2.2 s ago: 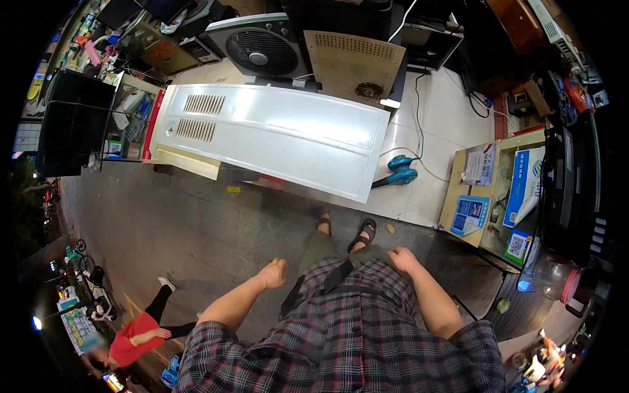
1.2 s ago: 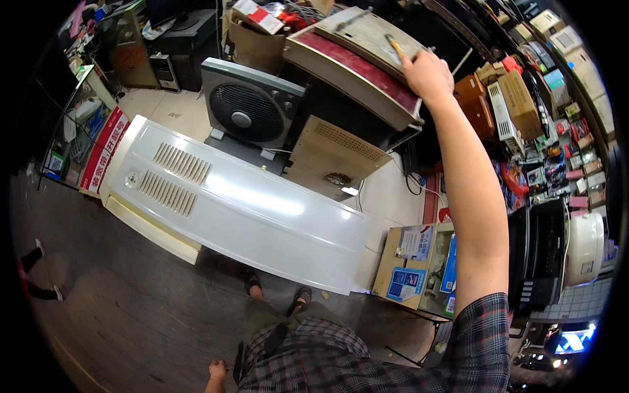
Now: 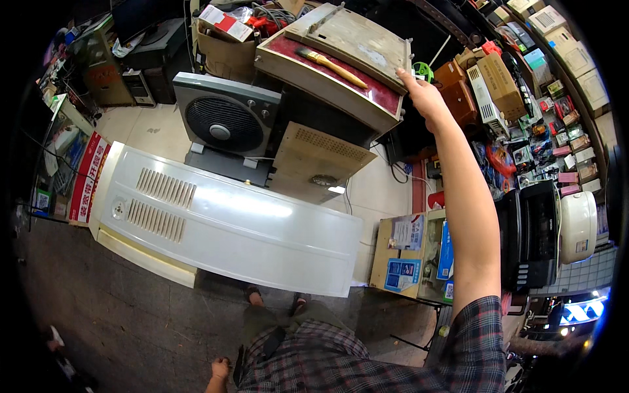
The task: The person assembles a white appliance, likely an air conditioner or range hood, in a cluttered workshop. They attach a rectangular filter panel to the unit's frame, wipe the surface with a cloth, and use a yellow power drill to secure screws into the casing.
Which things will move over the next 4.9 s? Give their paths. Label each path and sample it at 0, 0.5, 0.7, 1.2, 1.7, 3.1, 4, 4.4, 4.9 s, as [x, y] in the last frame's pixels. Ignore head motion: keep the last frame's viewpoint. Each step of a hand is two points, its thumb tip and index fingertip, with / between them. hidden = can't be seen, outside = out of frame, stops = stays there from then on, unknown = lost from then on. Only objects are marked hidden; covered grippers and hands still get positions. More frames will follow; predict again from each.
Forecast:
wooden-handled paintbrush: [331, 67] [331, 67] [331, 67] [331, 67] [331, 67] [331, 67] [372, 70] [325, 169] [263, 280]
dirty beige square plastic panel: [352, 43] [389, 34] [467, 67] [406, 271] [389, 296] [386, 307] [178, 280] [166, 290] [158, 310]
left hand: [226, 359]/[227, 361] [231, 358]/[231, 359] [232, 349]/[229, 346] [301, 337]/[299, 326] [365, 305]/[364, 304] [368, 313]/[365, 307] [168, 372]/[164, 349] [165, 374]/[157, 355] [178, 386]/[166, 370]
right hand: [405, 71]/[410, 86] [443, 75]/[431, 90] [485, 120]/[470, 115] [430, 279]/[437, 269] [422, 324]/[420, 317] [439, 323]/[430, 315] [389, 87]/[394, 78] [361, 199]/[353, 181] [303, 313]/[283, 319]

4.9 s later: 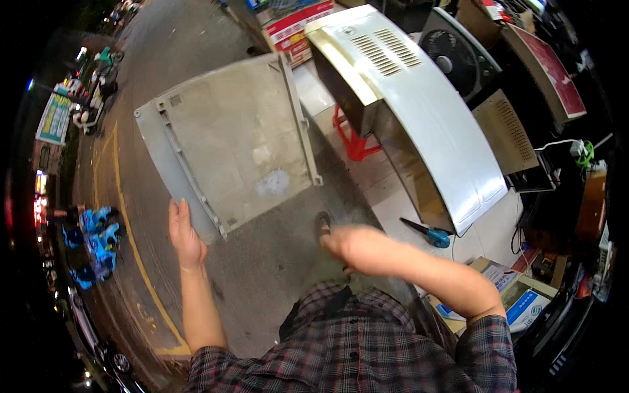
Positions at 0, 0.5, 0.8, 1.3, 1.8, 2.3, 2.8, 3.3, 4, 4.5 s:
wooden-handled paintbrush: [335, 184] [264, 215] [222, 259] [206, 191] [205, 170] [242, 274] [348, 259] [501, 115] [544, 80] [544, 80]
dirty beige square plastic panel: [231, 142] [198, 172] [204, 179] [217, 197] [233, 199] [246, 174] [258, 148] [204, 154] [250, 125] [441, 215]
left hand: [179, 203]/[185, 187] [163, 219]/[169, 209] [171, 222]/[176, 213] [186, 232]/[193, 226] [196, 226]/[205, 220] [205, 202]/[216, 196] [208, 176]/[212, 171] [152, 206]/[163, 194] [180, 168]/[196, 158] [349, 211]/[370, 202]
right hand: [343, 252]/[322, 238] [278, 232]/[270, 220] [240, 271]/[232, 262] [219, 198]/[213, 188] [213, 182]/[212, 171] [256, 286]/[260, 281] [369, 258]/[367, 257] [520, 137]/[505, 134] [531, 142]/[541, 119] [413, 313]/[412, 288]

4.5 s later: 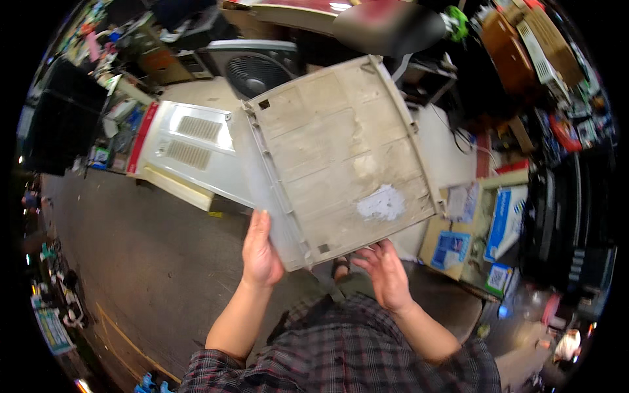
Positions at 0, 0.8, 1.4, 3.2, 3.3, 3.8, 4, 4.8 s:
dirty beige square plastic panel: [336, 162] [454, 246] [431, 260] [405, 260] [405, 260] [387, 240] [385, 237] [387, 223]
left hand: [261, 212]/[276, 195] [410, 259]/[417, 265] [375, 258]/[375, 260] [349, 271]/[347, 268] [347, 270]/[346, 267] [336, 251]/[335, 249] [338, 250]/[336, 247] [344, 246]/[343, 240]
right hand: [388, 252]/[373, 234] [469, 284]/[459, 271] [454, 281]/[446, 273] [408, 265]/[403, 261] [408, 264]/[403, 260] [407, 245]/[399, 246] [405, 239]/[398, 241] [404, 216]/[397, 221]

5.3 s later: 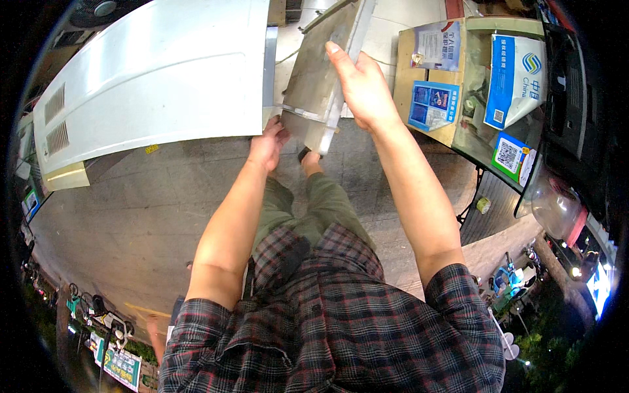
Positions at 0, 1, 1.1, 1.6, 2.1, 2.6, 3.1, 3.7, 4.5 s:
dirty beige square plastic panel: [322, 71] [317, 71] [314, 75] [314, 78] [309, 81] [296, 84] [278, 85] stops
left hand: [279, 124]/[280, 116] [279, 127]/[276, 117] [281, 133]/[271, 119] [306, 138]/[278, 124] [299, 136]/[271, 121] [296, 141]/[272, 126] [288, 137]/[272, 133] [282, 142]/[273, 133] [287, 142]/[269, 131]
right hand: [331, 47]/[328, 62] [295, 45]/[303, 55] [296, 41]/[305, 51] [296, 33]/[299, 38] [291, 29]/[290, 39] [288, 30]/[289, 45] [274, 40]/[284, 58] stops

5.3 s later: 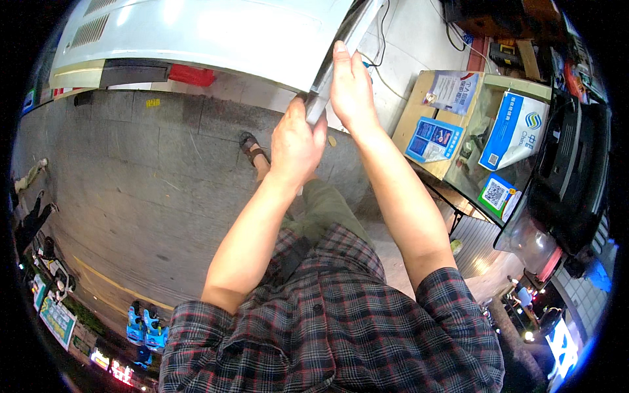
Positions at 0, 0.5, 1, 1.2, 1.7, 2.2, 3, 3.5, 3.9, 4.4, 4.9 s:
dirty beige square plastic panel: [329, 67] [341, 74] [354, 67] [357, 66] [359, 71] [353, 70] [350, 68] [351, 66] [361, 61] [369, 65] [364, 67]
left hand: [322, 115]/[305, 103] [329, 116]/[313, 104] [326, 123]/[298, 109] [325, 122]/[301, 111] [324, 123]/[305, 111] [322, 124]/[302, 111] [323, 124]/[305, 111] [302, 104]/[289, 89] [316, 107]/[303, 94] [328, 104]/[314, 86] [322, 105]/[313, 92]
right hand: [341, 46]/[335, 52] [349, 47]/[347, 50] [368, 47]/[364, 44] [372, 51]/[366, 47] [376, 55]/[367, 53] [370, 55]/[359, 57] [363, 54]/[360, 56] [363, 55]/[360, 60] [379, 60]/[369, 65] [388, 63]/[376, 61] [383, 62]/[377, 64]

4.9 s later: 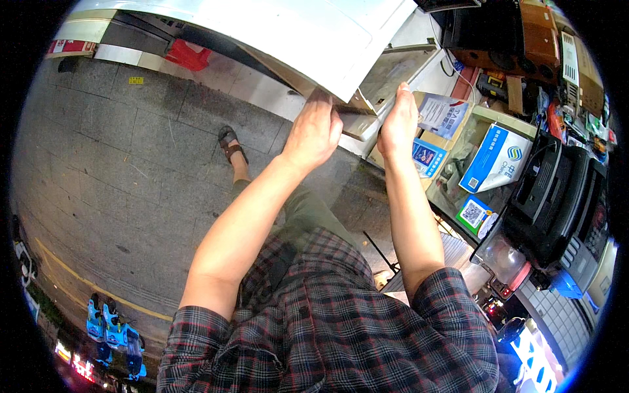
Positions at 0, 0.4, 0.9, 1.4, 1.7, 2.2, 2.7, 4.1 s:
dirty beige square plastic panel: [383, 85] [381, 88] [380, 87] [373, 84] [378, 96] [382, 110] [374, 109] [373, 117]
left hand: [339, 115]/[331, 100] [337, 109]/[325, 98] [324, 109]/[313, 103] [294, 103]/[293, 100] [291, 112]/[295, 112] [301, 104]/[309, 99] [298, 104]/[296, 97] outside
right hand: [405, 86]/[393, 85] [404, 90]/[390, 87] [398, 88]/[387, 88] [394, 81]/[379, 85] [405, 83]/[392, 80] [409, 78]/[395, 74] [398, 72]/[389, 69] [406, 74]/[396, 73]

